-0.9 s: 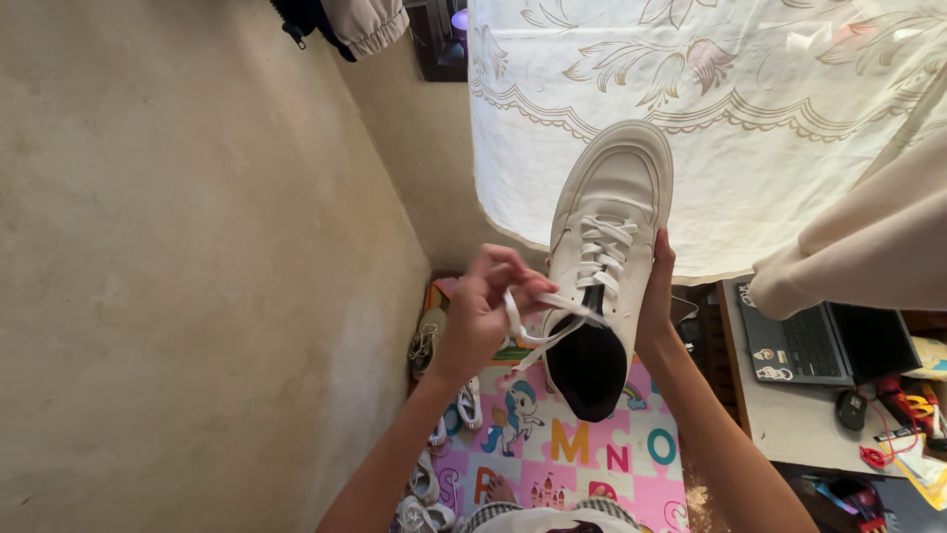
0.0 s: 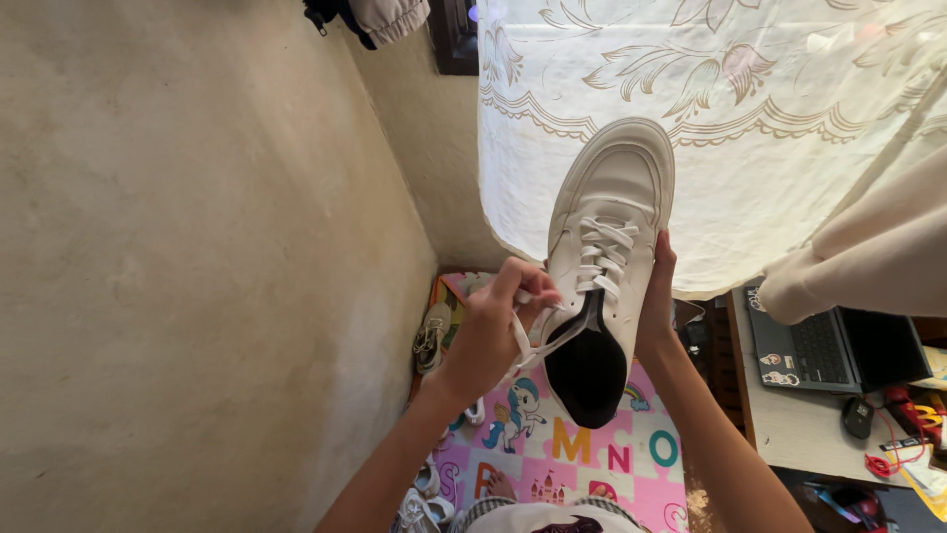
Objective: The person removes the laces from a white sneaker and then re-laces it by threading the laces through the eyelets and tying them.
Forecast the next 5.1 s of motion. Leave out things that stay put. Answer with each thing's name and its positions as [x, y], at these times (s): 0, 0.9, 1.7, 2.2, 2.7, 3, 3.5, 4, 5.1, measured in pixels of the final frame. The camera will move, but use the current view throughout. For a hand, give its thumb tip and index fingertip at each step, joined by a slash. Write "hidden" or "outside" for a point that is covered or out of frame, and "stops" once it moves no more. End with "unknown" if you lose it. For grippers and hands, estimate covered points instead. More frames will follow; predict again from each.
white sneaker with black lining: [608, 266] [598, 269] [596, 263] [603, 259] [610, 255] [614, 247] [649, 241] [686, 235] [653, 246]
white shoelace: [577, 296] [586, 278] [574, 272] [582, 267] [584, 266] [578, 262] [599, 271] [613, 279] [625, 282]
left hand: [555, 297]/[537, 284] [579, 318]/[572, 302] [549, 328]/[559, 298] [550, 330]/[558, 313] [564, 308]/[536, 324] [558, 297]/[533, 302] [495, 368]/[479, 365] [353, 343]/[346, 352] outside
right hand: [665, 231]/[592, 227] [658, 235]/[598, 229] [649, 232]/[587, 224] [658, 229]/[597, 220] [669, 226]/[605, 213] [668, 231]/[610, 212] [709, 220]/[651, 200] [766, 209]/[692, 185] [721, 221]/[653, 201]

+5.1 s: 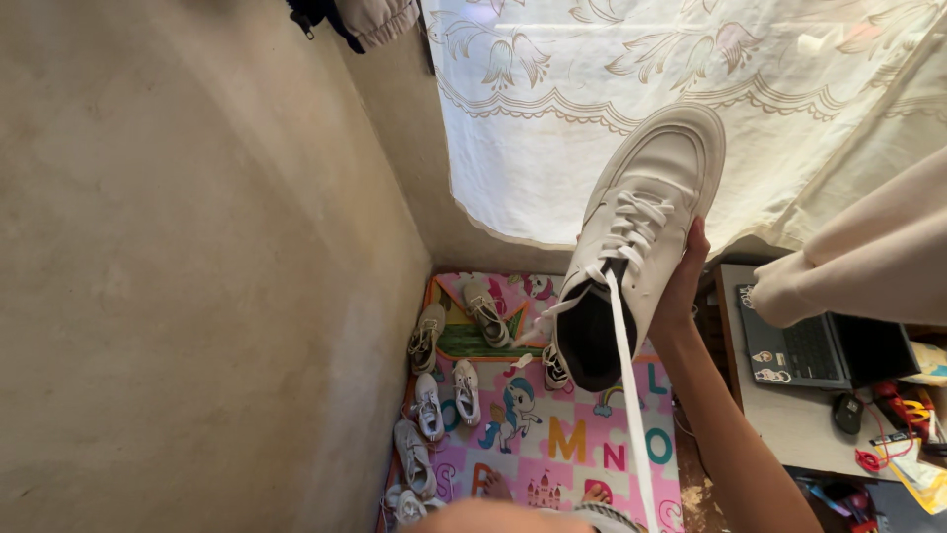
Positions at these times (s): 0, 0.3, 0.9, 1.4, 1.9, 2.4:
white sneaker with black lining: [638, 244] [643, 242] [591, 264] [589, 266] [603, 257] [595, 262]
white shoelace: [611, 278] [618, 278] [560, 285] [562, 272] [569, 298] [566, 315]
left hand: outside/[651, 529] [606, 498]/[623, 478] [471, 180]/[474, 148] [588, 313]/[580, 304] [593, 324]/[587, 274] [579, 320]/[575, 297]
right hand: [702, 219]/[637, 200] [707, 217]/[644, 200] [652, 233]/[592, 220] [639, 238]/[586, 230] [656, 235]/[596, 221] [653, 236]/[598, 218]

